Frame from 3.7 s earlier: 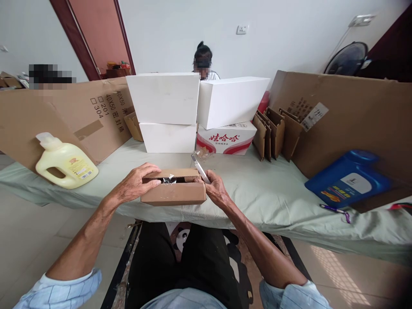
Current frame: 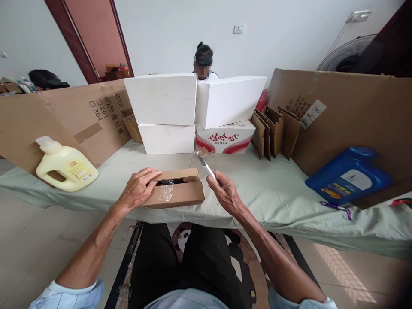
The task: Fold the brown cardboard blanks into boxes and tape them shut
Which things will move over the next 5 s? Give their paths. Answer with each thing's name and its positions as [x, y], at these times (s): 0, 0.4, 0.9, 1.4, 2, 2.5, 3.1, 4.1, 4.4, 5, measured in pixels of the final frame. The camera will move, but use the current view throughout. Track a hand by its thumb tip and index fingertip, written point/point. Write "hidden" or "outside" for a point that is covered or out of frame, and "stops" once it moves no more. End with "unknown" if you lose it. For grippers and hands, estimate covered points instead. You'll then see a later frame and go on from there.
white utility knife: [207, 169] [200, 190] [193, 191] [190, 188] [169, 185] [220, 173] [223, 193] [233, 198] stops
strip of clear tape: [166, 191] [166, 191] [166, 191] [166, 191] [166, 191] [166, 191] [166, 191] [166, 191] [173, 187] [174, 193]
left hand: [154, 179]/[162, 174] [152, 183]/[161, 176] [152, 185]/[159, 178] [150, 184]/[159, 178] [147, 187]/[160, 179] [148, 184]/[160, 178] [159, 181]/[161, 179] [165, 185]/[162, 184] [175, 185]/[173, 187] [174, 188]/[175, 196]
right hand: [207, 176]/[214, 186] [206, 192]/[209, 198] [199, 195]/[202, 198] [195, 192]/[197, 193] [173, 184]/[181, 191] [222, 171]/[228, 180] [221, 188]/[219, 187] [183, 195]/[189, 190] stops

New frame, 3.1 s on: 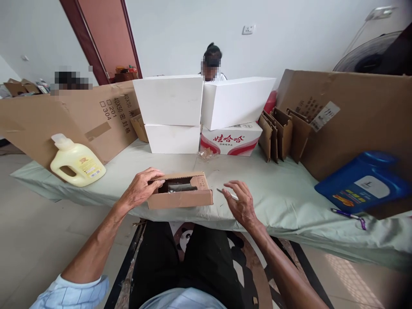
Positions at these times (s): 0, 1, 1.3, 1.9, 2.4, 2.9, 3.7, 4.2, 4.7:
small brown cardboard box: [180, 190] [175, 189] [176, 190] [177, 187] [177, 187] [176, 187] [179, 199] [180, 202] [180, 203]
white utility knife: [227, 195] [236, 200] stops
strip of clear tape: [170, 189] [170, 189] [176, 186] [178, 191] [181, 198] [179, 203] [144, 182] hidden hidden
left hand: [163, 179]/[165, 178] [169, 183]/[166, 183] [179, 185]/[177, 186] [178, 187]/[178, 195] [177, 194]/[180, 201] [176, 199]/[176, 208] [148, 190]/[141, 186] [157, 207]/[155, 207] [153, 205]/[150, 206]
right hand: [225, 189]/[223, 188] [187, 195]/[192, 190] [187, 195]/[193, 191] [187, 193]/[194, 190] [187, 193]/[196, 192] [187, 194]/[197, 195] [193, 206]/[200, 206] [196, 213]/[202, 213] [196, 212]/[202, 215]

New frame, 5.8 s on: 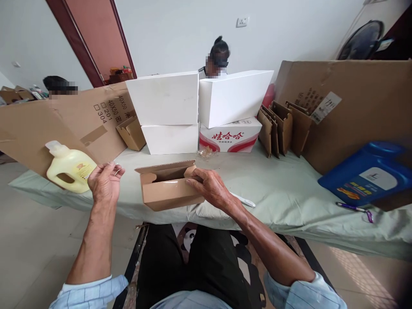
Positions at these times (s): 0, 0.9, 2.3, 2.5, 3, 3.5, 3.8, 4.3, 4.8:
small brown cardboard box: [171, 185] [180, 182] [179, 185] [178, 187] [178, 187] [179, 187] [177, 197] [172, 205] [174, 205]
strip of clear tape: [117, 162] [191, 176] [204, 153] [204, 153] [202, 154] [205, 152] hidden hidden hidden
left hand: [120, 161]/[111, 166] [179, 181]/[182, 173] [176, 194]/[185, 181] [176, 193]/[183, 184] [177, 192]/[183, 185] [182, 195]/[184, 185] [180, 208]/[181, 202] [178, 229]/[186, 227] [178, 230]/[183, 231]
right hand: [189, 179]/[193, 183] [195, 177]/[195, 181] [210, 153]/[209, 155] [208, 153]/[208, 154] [206, 152]/[203, 153] [211, 150]/[210, 153] [208, 159]/[208, 163] [196, 228]/[190, 201] [204, 217]/[189, 209]

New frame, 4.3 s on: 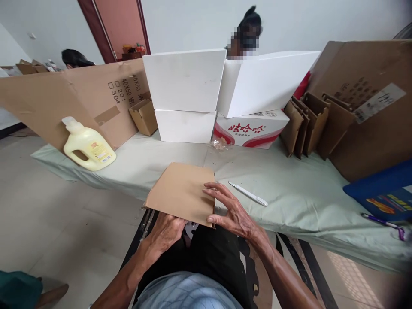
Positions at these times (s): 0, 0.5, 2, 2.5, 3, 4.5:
small brown cardboard box: [182, 193] [183, 194] [199, 188] [196, 189] [188, 189] hidden
left hand: [185, 217]/[194, 216] [186, 218]/[191, 219] [182, 189]/[173, 162] [178, 197]/[166, 152] [172, 189]/[161, 152] unknown
right hand: [206, 219]/[201, 192] [214, 209]/[199, 199] [221, 168]/[223, 177] [226, 170]/[219, 180] [222, 212]/[224, 166] [237, 196]/[238, 196]

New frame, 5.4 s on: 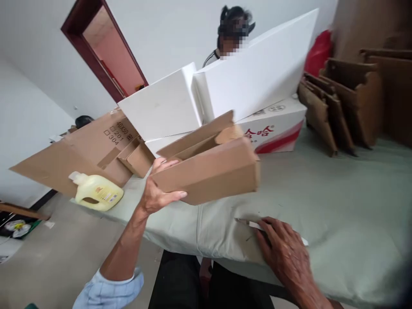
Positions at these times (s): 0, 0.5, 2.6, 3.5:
small brown cardboard box: [206, 165] [159, 184] [190, 200] hidden
white utility knife: [267, 230] [264, 233] [281, 242] [281, 242]
left hand: [187, 192]/[177, 164] [156, 200]/[146, 183] [200, 223]/[210, 205] [201, 253]/[228, 238]
right hand: [258, 229]/[257, 224] [254, 230]/[258, 212] [221, 253]/[236, 199] unknown

